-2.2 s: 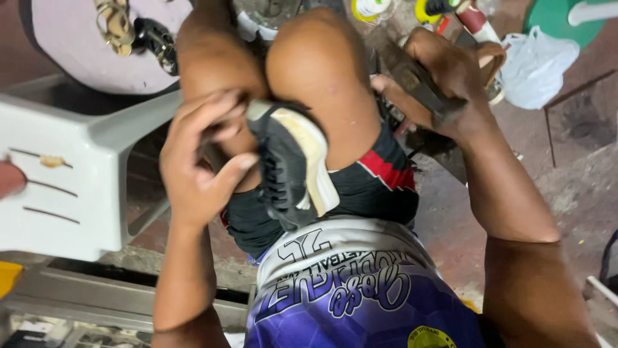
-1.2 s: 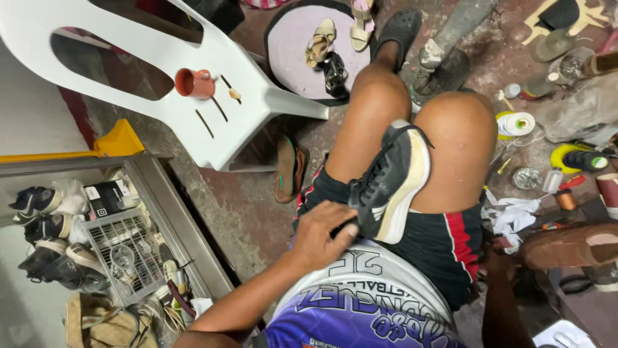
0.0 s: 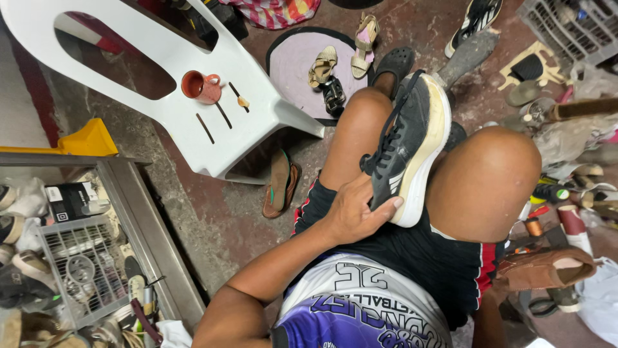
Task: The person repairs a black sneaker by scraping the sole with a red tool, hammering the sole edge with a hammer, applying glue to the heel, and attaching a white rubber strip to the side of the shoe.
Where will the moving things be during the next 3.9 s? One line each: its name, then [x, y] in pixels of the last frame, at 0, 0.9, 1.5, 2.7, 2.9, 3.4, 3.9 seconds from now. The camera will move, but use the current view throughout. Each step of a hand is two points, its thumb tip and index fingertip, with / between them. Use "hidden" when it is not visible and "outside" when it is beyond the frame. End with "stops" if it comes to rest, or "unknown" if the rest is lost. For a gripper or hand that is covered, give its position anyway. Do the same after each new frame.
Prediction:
black sneaker with white sole: [410, 147] [432, 164] [444, 175] [442, 156] [439, 153] [442, 154] [445, 152]
flat red scraping tool: hidden [582, 222] [527, 213] [473, 187] [475, 165] [475, 154] [486, 142]
left hand: [397, 203]/[394, 178] [424, 219]/[422, 195] [437, 226]/[429, 202] [437, 205]/[438, 189] [439, 205]/[435, 201] [441, 211]/[420, 218] [443, 213]/[424, 215]
right hand: [488, 258]/[492, 256] [570, 231]/[570, 231] [528, 224]/[544, 209] [481, 182]/[485, 175] [478, 161]/[484, 156] [475, 148]/[485, 149] [488, 135]/[495, 135]

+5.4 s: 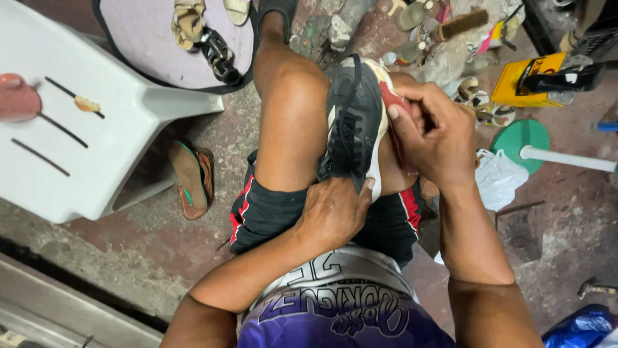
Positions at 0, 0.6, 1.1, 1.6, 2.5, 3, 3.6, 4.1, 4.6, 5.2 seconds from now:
flat red scraping tool: [398, 116] [385, 83] [378, 53] [391, 69] [409, 89] [400, 100] [428, 125] [415, 107] [387, 94] [450, 89]
left hand: [372, 188]/[352, 196] [372, 187]/[351, 199] [371, 188]/[352, 200] [368, 186]/[349, 199] [371, 186]/[364, 180] [370, 185]/[356, 192] [363, 189]/[358, 165] [378, 195]/[355, 199] [376, 190]/[355, 197] [375, 192]/[353, 202]
right hand: [390, 102]/[395, 86] [382, 72]/[387, 57] [367, 49]/[368, 36] [388, 72]/[385, 53] [405, 84]/[411, 71] [388, 93]/[394, 80] [430, 135]/[436, 92] [406, 131]/[417, 111] [384, 115]/[394, 110] outside/[386, 14]

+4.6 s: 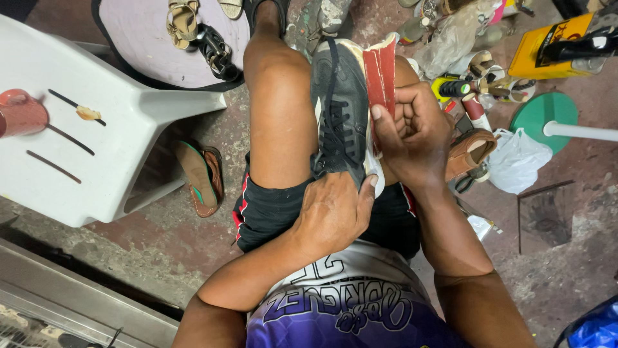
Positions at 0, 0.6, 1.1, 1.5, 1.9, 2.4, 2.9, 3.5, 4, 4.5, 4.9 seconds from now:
black sneaker with white sole: [345, 116] [352, 124] [348, 136] [357, 111] [371, 111] [378, 104] [396, 118] [413, 125] [414, 134] [430, 133] [427, 90]
flat red scraping tool: [380, 85] [445, 76] [510, 68] [427, 143] [419, 149] [410, 149] [450, 123] [491, 112] [491, 112] [461, 122] [451, 155]
left hand: [374, 185]/[354, 192] [374, 187]/[352, 198] [351, 186]/[350, 176] [342, 178]/[353, 154] [361, 181]/[361, 172] [363, 172]/[359, 167] [368, 182]/[371, 171] [383, 191]/[370, 183] [380, 197]/[354, 199] [378, 195]/[386, 164] [364, 120]/[377, 109]
right hand: [378, 108]/[388, 102] outside/[371, 3] [482, 99]/[479, 85] [381, 156]/[408, 151] [367, 170]/[400, 152] [371, 162]/[396, 155] [393, 128]/[430, 126] [437, 114]/[462, 120] [450, 110]/[461, 119] [428, 139]/[430, 130] [400, 159]/[431, 149]

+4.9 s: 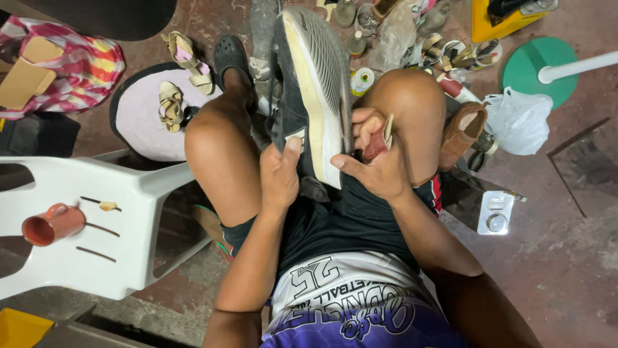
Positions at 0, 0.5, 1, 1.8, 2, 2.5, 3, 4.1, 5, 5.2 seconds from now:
black sneaker with white sole: [309, 102] [324, 98] [499, 127] [445, 274] [442, 267] [426, 249] stops
flat red scraping tool: [379, 141] [395, 137] [549, 163] [434, 243] hidden hidden hidden hidden hidden hidden
left hand: [294, 140]/[307, 126] [311, 155]/[319, 140] [238, 106]/[222, 80] [231, 121]/[224, 101] [226, 124]/[218, 104] [220, 124]/[212, 107] [245, 144]/[206, 113] [219, 186]/[174, 156] [202, 154]/[170, 134] [193, 150]/[165, 135]
right hand: [334, 162]/[361, 142] [350, 151]/[375, 140] [509, 162]/[522, 169] [431, 261]/[440, 252] [424, 248]/[442, 242] [423, 214]/[434, 204] [408, 229]/[409, 214] [412, 177]/[414, 175] [389, 145]/[393, 146] [395, 134]/[400, 127]

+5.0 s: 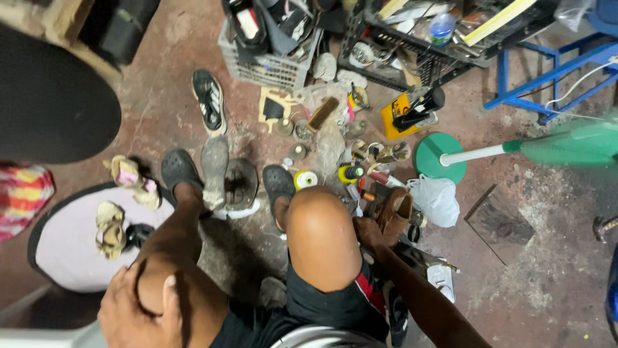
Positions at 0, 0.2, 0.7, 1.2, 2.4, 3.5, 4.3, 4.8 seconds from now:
black shoe with tan sole: [247, 26] [247, 26] [247, 26] hidden [252, 230] [254, 220] [248, 214] [248, 215]
left hand: [174, 280]/[140, 267] [164, 276]/[133, 267] [158, 281]/[123, 268] [158, 276]/[123, 260] [282, 258]/[231, 210] [280, 248]/[230, 206] [278, 246]/[227, 203] [276, 245]/[221, 203]
right hand: [346, 221]/[349, 221] [348, 212]/[351, 204] [292, 90]/[288, 81] [244, 58]/[253, 52] [245, 211]/[244, 204] [253, 200]/[247, 197] [255, 195]/[236, 192] [258, 186]/[240, 189]

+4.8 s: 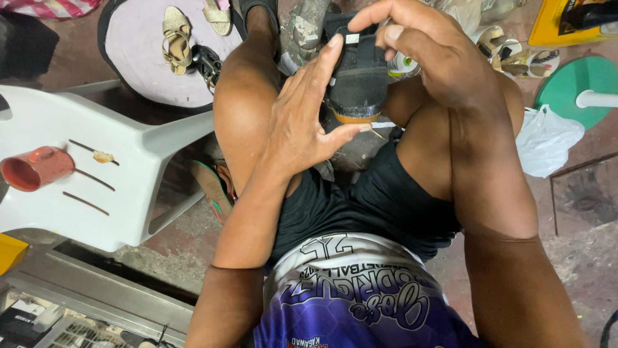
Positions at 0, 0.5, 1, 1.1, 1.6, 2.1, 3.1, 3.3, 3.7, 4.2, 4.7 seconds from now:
black shoe with tan sole: [357, 75] [357, 78] [355, 81] [354, 80] [363, 83] [357, 78] [345, 71] [346, 70] stops
left hand: [367, 131]/[331, 42] [369, 130]/[324, 44] [365, 127]/[325, 41] [366, 125]/[325, 43] [374, 139]/[327, 49] [372, 128]/[322, 47] [365, 116]/[316, 30] [366, 117]/[314, 33] [367, 125]/[314, 36] [356, 118]/[330, 40] [351, 104]/[331, 47]
right hand: [391, 36]/[361, 32] [387, 32]/[359, 24] [382, 41]/[357, 26] [379, 42]/[357, 27] [368, 63]/[357, 40] [374, 53]/[353, 30] [362, 77]/[362, 51] [364, 69]/[364, 52] [357, 54]/[370, 52] [358, 49]/[369, 41] [360, 50]/[365, 46]

